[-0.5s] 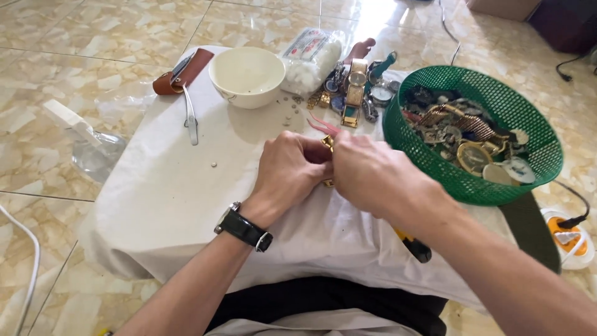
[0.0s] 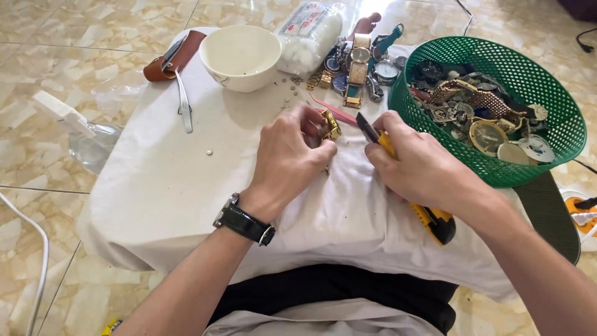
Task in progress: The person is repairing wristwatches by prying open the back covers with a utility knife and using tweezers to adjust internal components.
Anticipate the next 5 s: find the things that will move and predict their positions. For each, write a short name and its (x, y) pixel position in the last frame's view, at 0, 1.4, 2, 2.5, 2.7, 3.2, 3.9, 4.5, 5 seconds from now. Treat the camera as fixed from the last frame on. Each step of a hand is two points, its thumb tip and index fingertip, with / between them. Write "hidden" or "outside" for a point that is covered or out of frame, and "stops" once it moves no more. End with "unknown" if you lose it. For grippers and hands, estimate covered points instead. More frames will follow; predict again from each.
gold metal-band wristwatch: (328, 126) (345, 114) (344, 117) (318, 86) (335, 87) (465, 67) (452, 111) (442, 79) (339, 103)
yellow utility knife: (409, 182) (392, 149) (396, 150) (370, 143) (394, 162) stops
left hand: (332, 144)/(324, 128) (343, 129)/(342, 109) (345, 131)/(341, 110) (321, 107)/(310, 80) (348, 107)/(325, 77) (353, 119)/(356, 117) (374, 144)/(360, 145) (360, 96)/(352, 76) (292, 82)/(317, 98)
right hand: (371, 145)/(377, 149) (360, 137)/(347, 99) (362, 136)/(348, 111) (350, 146)/(350, 112) (344, 125)/(353, 93) (444, 75)/(451, 52) (441, 114)/(445, 111) (425, 100)/(441, 79) (342, 71)/(340, 97)

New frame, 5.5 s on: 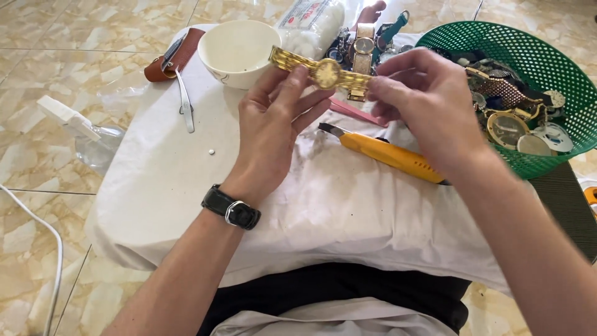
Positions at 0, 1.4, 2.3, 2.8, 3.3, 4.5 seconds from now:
gold metal-band wristwatch: (326, 75) (309, 118) (295, 131) (292, 134) stops
yellow utility knife: (390, 155) (390, 155) (385, 150) (387, 143) (345, 110) (190, 97)
pink tweezers: (354, 112) (354, 112) (354, 112) (354, 112) hidden (345, 101)
left hand: (304, 73)/(310, 70) (286, 105)/(280, 92) (313, 138)/(300, 119) (311, 137)/(302, 123) (361, 116)/(334, 78) (276, 136)/(271, 111)
right hand: (370, 84)/(377, 79) (351, 116)/(331, 106) (360, 142)/(357, 137) (369, 131)/(369, 102) (341, 67)/(355, 68) (361, 110)/(358, 114)

